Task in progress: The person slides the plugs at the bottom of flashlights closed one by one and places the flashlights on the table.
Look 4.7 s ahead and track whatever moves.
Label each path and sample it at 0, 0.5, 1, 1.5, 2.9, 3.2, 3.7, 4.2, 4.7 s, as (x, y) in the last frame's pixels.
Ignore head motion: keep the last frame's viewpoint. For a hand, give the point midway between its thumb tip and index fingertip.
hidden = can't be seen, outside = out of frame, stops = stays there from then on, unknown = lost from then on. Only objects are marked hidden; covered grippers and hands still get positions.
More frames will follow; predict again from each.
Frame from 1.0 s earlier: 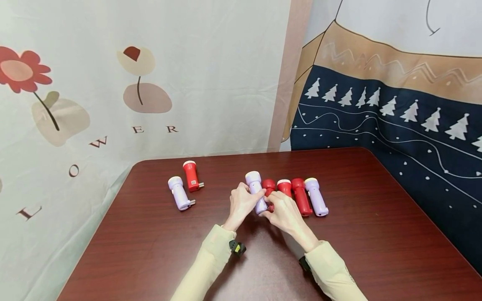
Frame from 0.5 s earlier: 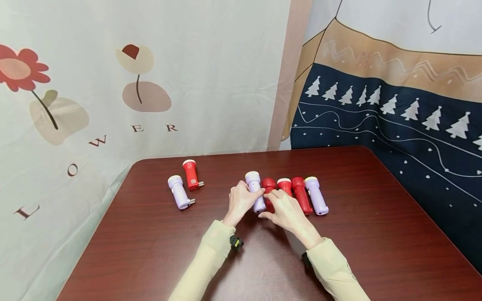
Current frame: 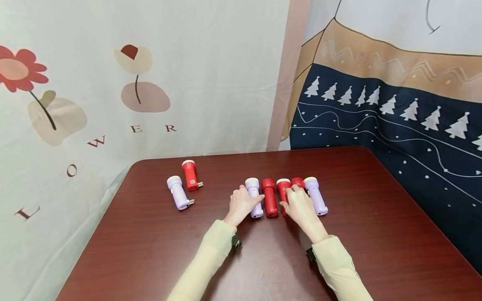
lilac flashlight: (178, 192) (178, 192) (178, 192) (178, 192) (179, 192) (179, 192) (183, 189) (198, 184) (216, 184)
left hand: (248, 195) (249, 196) (248, 196) (232, 187) (172, 194) (172, 194) (176, 190) (190, 185) (208, 186)

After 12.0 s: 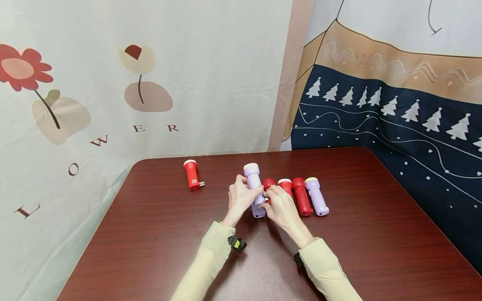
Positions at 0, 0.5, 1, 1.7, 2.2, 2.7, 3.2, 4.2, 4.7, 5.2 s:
lilac flashlight: (255, 184) (254, 185) (247, 188) (243, 198) (242, 199) (243, 199) (246, 202) stops
left hand: (248, 185) (248, 187) (242, 190) (235, 197) (235, 198) (235, 200) (221, 187) (186, 172) (186, 176) (191, 178)
right hand: (255, 201) (254, 203) (257, 201) (264, 205) stops

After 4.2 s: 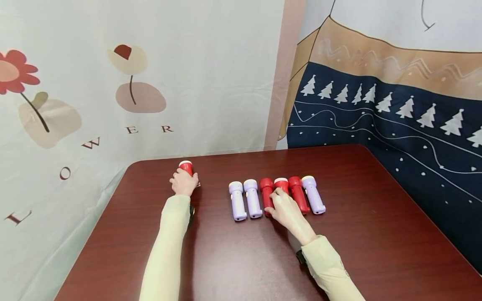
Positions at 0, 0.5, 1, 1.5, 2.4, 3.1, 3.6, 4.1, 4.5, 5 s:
red flashlight with white rim: (188, 174) (187, 174) (193, 177) (200, 175) (225, 177) (242, 180) (247, 182) stops
left hand: (181, 173) (181, 177) (187, 179) (192, 176) (218, 178) (235, 181) (240, 182) stops
right hand: (262, 205) (263, 205) (263, 203) (261, 201) (256, 197) (251, 198) stops

